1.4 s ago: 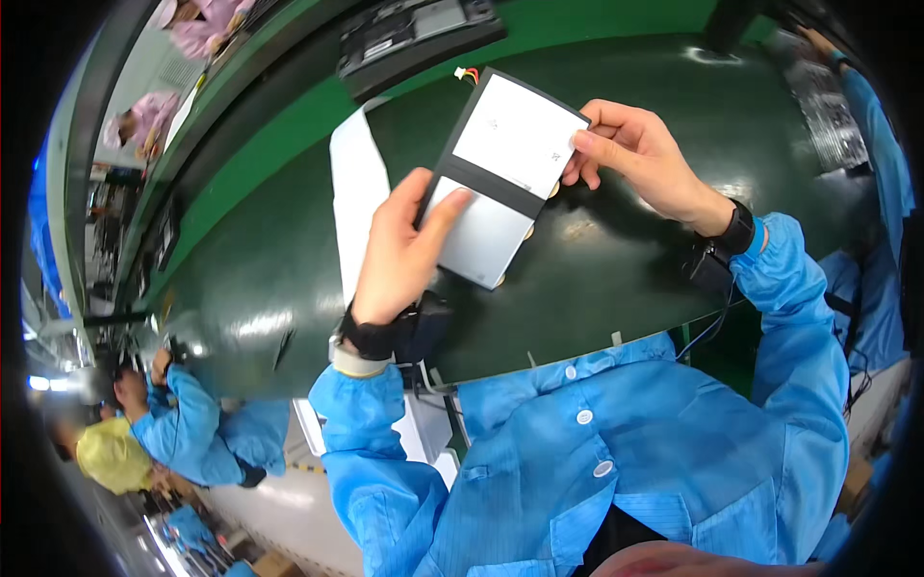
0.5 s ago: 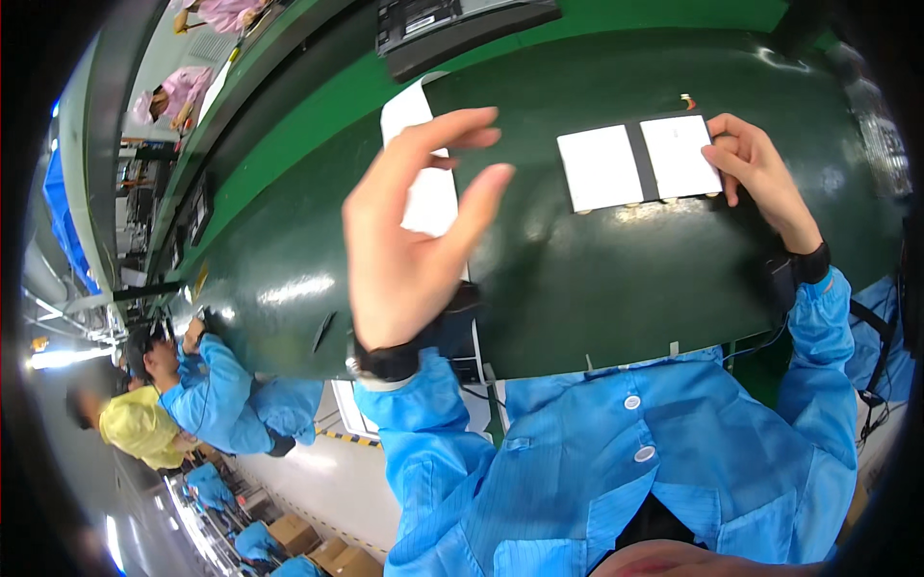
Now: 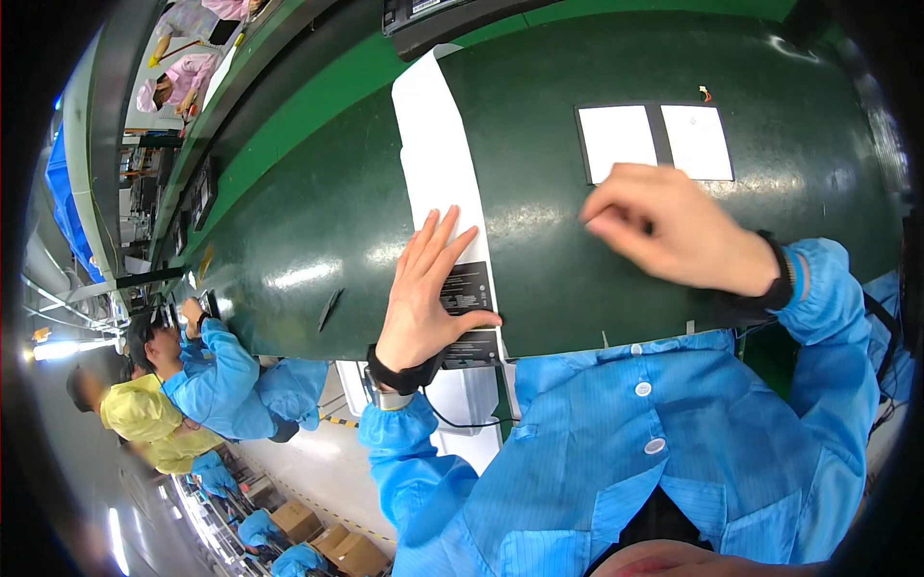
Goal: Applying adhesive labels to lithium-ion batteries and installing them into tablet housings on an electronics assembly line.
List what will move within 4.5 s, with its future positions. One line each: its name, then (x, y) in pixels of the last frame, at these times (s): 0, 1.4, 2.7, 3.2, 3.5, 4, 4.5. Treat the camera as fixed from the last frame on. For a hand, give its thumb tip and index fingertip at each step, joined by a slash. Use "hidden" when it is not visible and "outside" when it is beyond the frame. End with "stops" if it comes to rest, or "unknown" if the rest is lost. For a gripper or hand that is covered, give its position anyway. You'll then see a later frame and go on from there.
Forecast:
long white label backing strip: (448, 202) (448, 202) hidden hidden hidden (442, 220) (442, 219)
right hand: (604, 224)/(607, 219) (495, 269)/(503, 269) (496, 270)/(501, 265) (494, 272)/(497, 263) (495, 271)/(501, 266) (496, 272)/(503, 263) (493, 262)/(496, 255)

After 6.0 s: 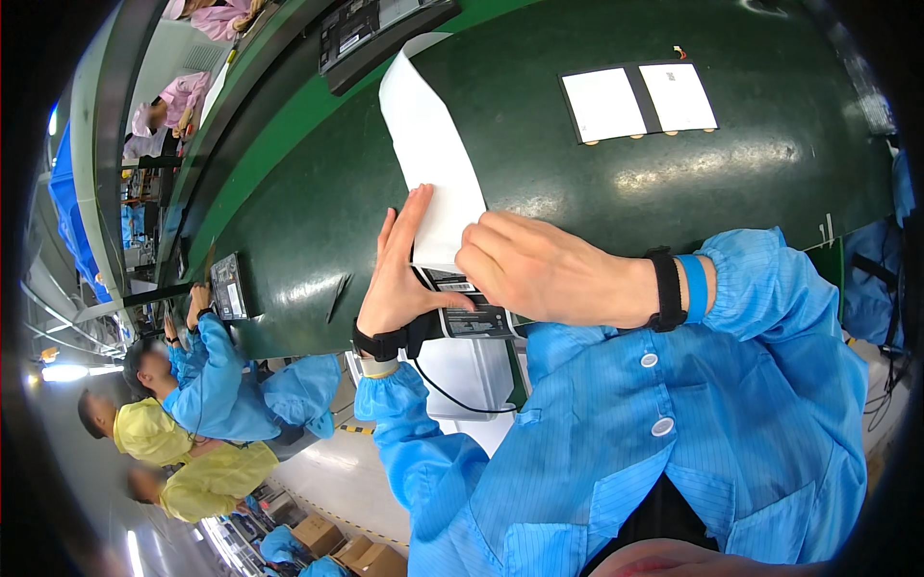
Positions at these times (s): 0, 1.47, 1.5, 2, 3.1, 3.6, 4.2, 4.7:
black barcode label: (450, 280) (616, 121) (616, 119) (617, 122) (618, 114) (624, 118) (634, 110) (633, 109)
long white label backing strip: (445, 195) (461, 109) stops
left hand: (471, 308)/(428, 189) (535, 118)/(537, 112) (541, 126)/(545, 115) (545, 148)/(565, 107) (560, 159)/(580, 106) (568, 148)/(584, 99) (577, 133)/(595, 93) (587, 141)/(601, 88)
right hand: (491, 276)/(489, 264) (644, 96)/(642, 77) (645, 97)/(642, 77) (643, 102)/(639, 78) (645, 95)/(638, 73) (647, 54)/(646, 53) (688, 87)/(676, 62) (712, 82)/(695, 78)

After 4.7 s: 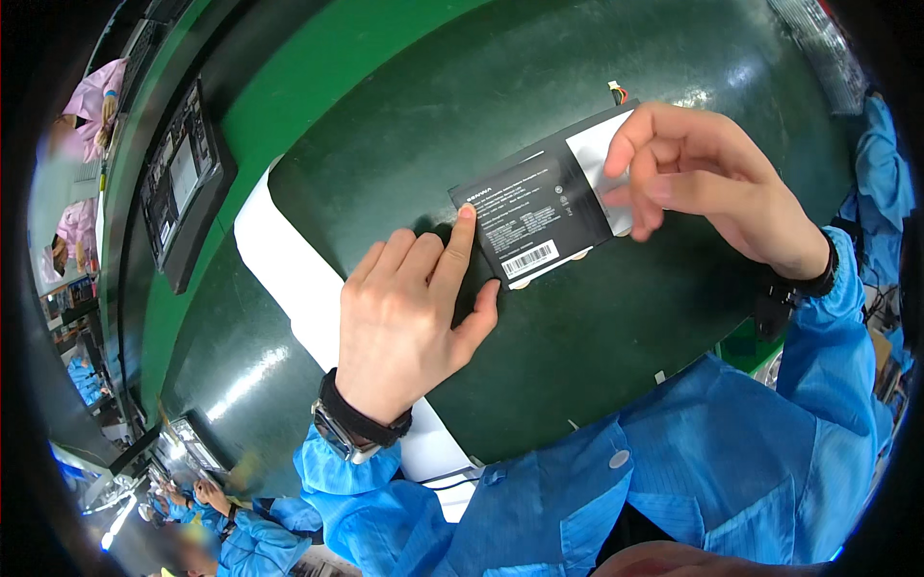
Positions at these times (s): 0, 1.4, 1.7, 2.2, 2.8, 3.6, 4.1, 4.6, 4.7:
black barcode label: (523, 219) (543, 194) (532, 199) (531, 222) (535, 206) (531, 177) (540, 168) (528, 175) (528, 173)
left hand: (470, 282)/(471, 207) (555, 215)/(536, 136) (550, 218)/(528, 143) (522, 181)/(519, 162) (507, 169)/(518, 139) (501, 261)/(474, 195) (496, 261)/(472, 195) (489, 264)/(462, 198) (490, 265)/(462, 199)
right hand: (645, 186)/(615, 175) (632, 89)/(587, 118) (614, 87)/(572, 120) (620, 90)/(574, 128) (589, 195)/(613, 192) (567, 180)/(609, 176) (577, 151)/(615, 161) (568, 159)/(602, 172) (566, 159)/(599, 171)

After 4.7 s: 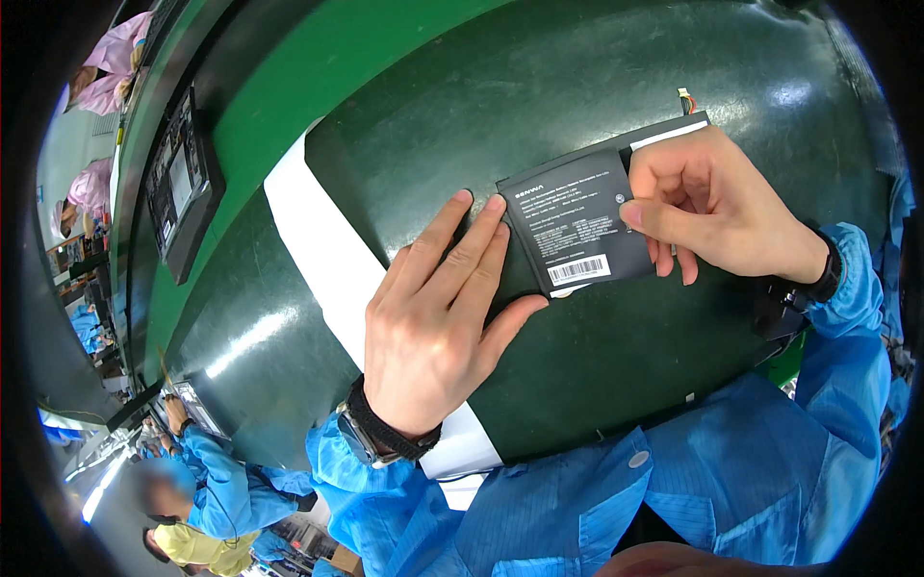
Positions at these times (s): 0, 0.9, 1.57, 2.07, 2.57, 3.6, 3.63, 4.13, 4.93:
black barcode label: (576, 221) (565, 220) (564, 218) (562, 218) (557, 218) (558, 219) (558, 218) (570, 199) (530, 170)
right hand: (622, 215)/(655, 235) (614, 213)/(646, 235) (612, 213)/(645, 234) (606, 212)/(643, 229) (603, 212)/(640, 229) (597, 199)/(631, 238) (599, 192)/(636, 237) (677, 199)/(659, 120) (637, 252)/(611, 120)

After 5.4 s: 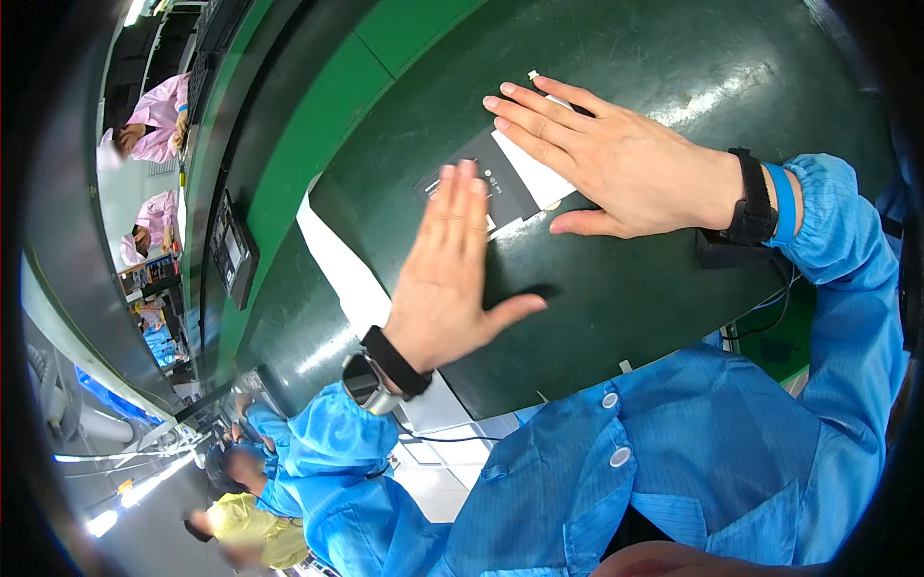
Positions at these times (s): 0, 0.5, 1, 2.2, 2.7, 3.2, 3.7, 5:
flat two-cell battery with wire connector: hidden hidden hidden (394, 445) (394, 445) (382, 460) (416, 413) (591, 279)
long white label backing strip: (358, 296) (358, 296) (358, 296) (358, 296) (358, 296) (358, 296) (358, 296) (376, 288)
left hand: (537, 308)/(482, 181) (575, 284)/(506, 161) (434, 198)/(401, 144) (259, 377)/(228, 343) (409, 439)/(400, 438) (395, 455)/(394, 457) (432, 402)/(419, 387) (361, 270)/(331, 249)

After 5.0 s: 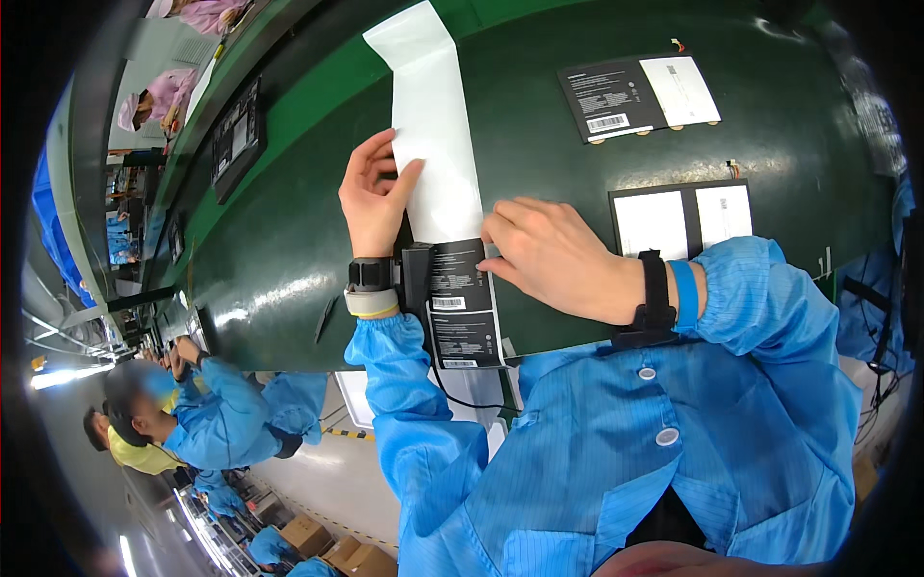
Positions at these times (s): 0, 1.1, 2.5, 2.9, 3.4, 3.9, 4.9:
long white label backing strip: (439, 180) (436, 168) (431, 186) (420, 173) (425, 170) stops
left hand: (419, 164)/(393, 130) (440, 246)/(434, 181) (490, 314)/(464, 218) (480, 319)/(432, 206) (479, 319)/(435, 205) unknown
right hand: (492, 266)/(501, 239) (482, 256)/(490, 242) (490, 235)/(498, 231) (471, 252)/(481, 244) (485, 258)/(487, 248) (498, 253)/(494, 239) (484, 258)/(481, 238)

